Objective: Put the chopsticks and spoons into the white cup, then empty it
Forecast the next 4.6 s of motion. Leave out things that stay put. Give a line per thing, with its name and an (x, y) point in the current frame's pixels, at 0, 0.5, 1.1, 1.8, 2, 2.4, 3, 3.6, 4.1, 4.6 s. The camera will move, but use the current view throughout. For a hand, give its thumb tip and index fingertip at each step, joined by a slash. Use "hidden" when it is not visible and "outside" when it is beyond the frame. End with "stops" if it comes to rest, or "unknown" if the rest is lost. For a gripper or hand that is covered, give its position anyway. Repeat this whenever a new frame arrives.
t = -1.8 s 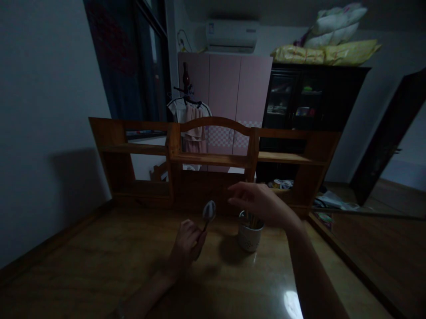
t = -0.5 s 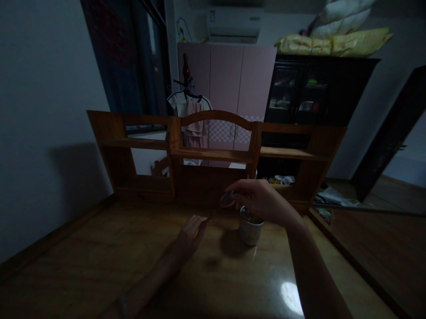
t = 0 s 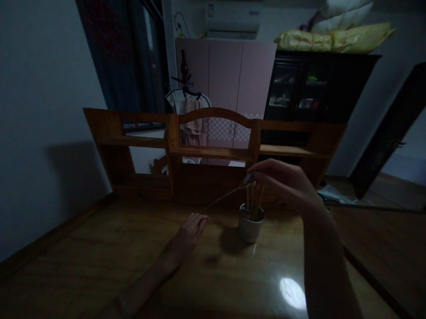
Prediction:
white cup: (250, 225) (250, 225) (250, 225) (250, 225) (250, 225) (250, 225) (250, 225) (247, 215) (250, 211) (249, 212)
metal spoon: (232, 191) (278, 199) (261, 205) hidden hidden hidden hidden hidden hidden hidden
bunch of chopsticks and spoons: (253, 202) (253, 202) (253, 202) (253, 202) (253, 202) (253, 202) (253, 202) (249, 193) (253, 190) (252, 192)
left hand: (203, 224)/(209, 222) (203, 222)/(209, 221) (204, 222)/(209, 221) (204, 222)/(209, 221) (204, 223)/(210, 221) (206, 222)/(209, 225) (206, 225)/(210, 227) (207, 227)/(212, 228) (214, 231)/(219, 232) (215, 233)/(219, 230)
right hand: (259, 176)/(252, 172) (298, 176)/(296, 180) (264, 198)/(264, 200) (253, 207)/(260, 217) unknown

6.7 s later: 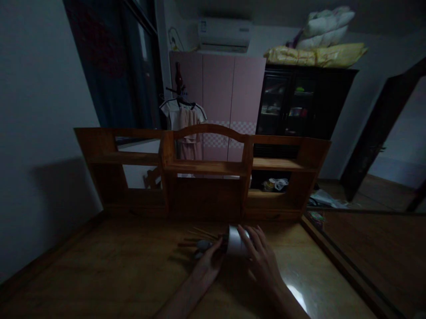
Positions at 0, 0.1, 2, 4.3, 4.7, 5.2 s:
bunch of chopsticks and spoons: (209, 244) (209, 244) (209, 246) hidden hidden (113, 265)
right hand: (253, 253)/(241, 229) (255, 250)/(242, 229) (260, 247)/(245, 227) (259, 248)/(247, 224) (257, 248)/(248, 224) (247, 252)/(249, 227)

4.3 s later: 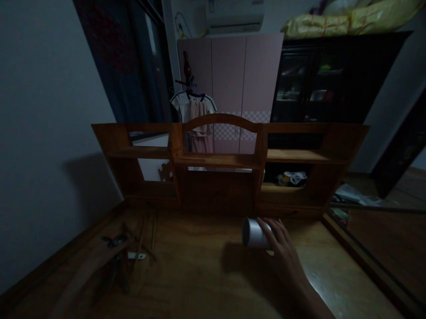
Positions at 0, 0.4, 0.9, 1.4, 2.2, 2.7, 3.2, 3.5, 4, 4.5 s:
white cup: (257, 233) (257, 233) (253, 236) (241, 258) (165, 214) stops
right hand: (273, 246)/(260, 221) (271, 246)/(261, 221) (259, 250)/(262, 225) (241, 274)/(245, 237) (255, 251)/(253, 228) (262, 242)/(257, 238) (268, 238)/(265, 238) (273, 238)/(272, 248) (275, 236)/(280, 254) (272, 235)/(277, 246)

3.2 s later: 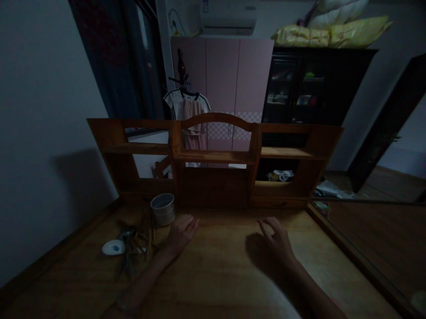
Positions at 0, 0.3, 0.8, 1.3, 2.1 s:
right hand: (262, 223)/(259, 224) (266, 223)/(266, 233) (268, 222)/(273, 238) (265, 222)/(269, 232) (267, 224)/(268, 235)

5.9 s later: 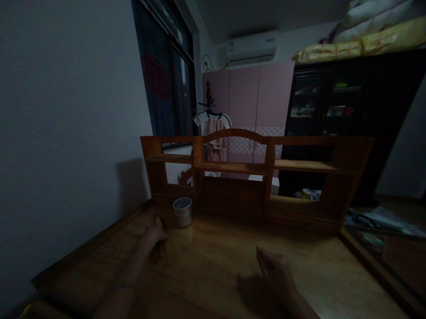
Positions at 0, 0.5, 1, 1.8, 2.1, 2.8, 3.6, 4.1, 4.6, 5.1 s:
bunch of chopsticks and spoons: (157, 239) (168, 225) (181, 208) (211, 238) (209, 236) (208, 236) (207, 236) (207, 237) (212, 239) (213, 236)

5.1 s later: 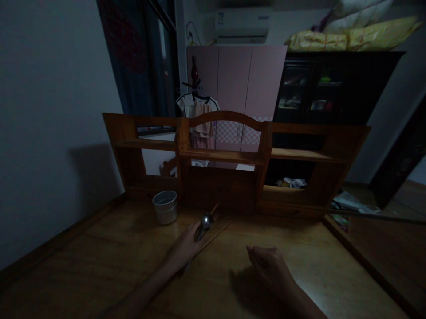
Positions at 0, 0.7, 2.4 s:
white cup: (166, 206) (166, 206) (226, 208)
bunch of chopsticks and spoons: (203, 234) (205, 239) (197, 260)
left hand: (207, 237)/(208, 224) (206, 241)/(209, 228) (236, 222)/(226, 200)
right hand: (250, 252)/(260, 269) (250, 252)/(259, 269) (271, 235)/(271, 245)

